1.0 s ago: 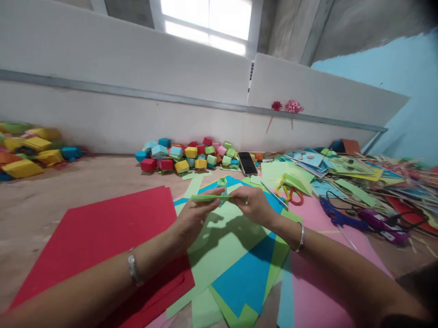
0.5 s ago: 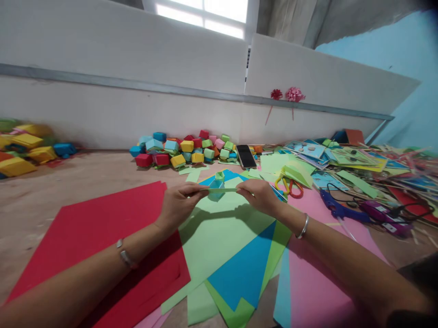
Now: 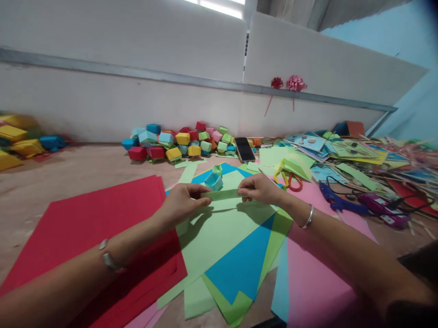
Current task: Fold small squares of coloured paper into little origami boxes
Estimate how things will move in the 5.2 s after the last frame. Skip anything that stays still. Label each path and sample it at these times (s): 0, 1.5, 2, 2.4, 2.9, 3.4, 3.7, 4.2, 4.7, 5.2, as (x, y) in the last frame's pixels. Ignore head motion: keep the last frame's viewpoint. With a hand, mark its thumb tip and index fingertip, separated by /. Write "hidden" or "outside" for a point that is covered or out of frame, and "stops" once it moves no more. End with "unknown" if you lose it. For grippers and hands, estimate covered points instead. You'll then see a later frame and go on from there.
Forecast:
light green paper strip: (222, 194) (217, 212) (221, 210) (230, 209) (229, 210) (228, 207) (227, 206) (227, 206) (228, 210) (226, 216)
left hand: (214, 199)/(212, 198) (201, 222)/(197, 233) (214, 225)/(210, 230) (206, 229)/(202, 239) (214, 223)/(204, 234) (210, 206)/(210, 212) (207, 211)/(209, 219) (211, 212)/(209, 220) (213, 207)/(217, 213) (216, 212)/(217, 219)
right hand: (238, 193)/(239, 198) (236, 211)/(240, 206) (223, 211)/(233, 206) (250, 210)/(255, 203) (245, 204)/(240, 200) (243, 198)/(244, 206) (239, 203)/(238, 208) (235, 208)/(241, 211) (238, 207)/(246, 212) (232, 215)/(233, 215)

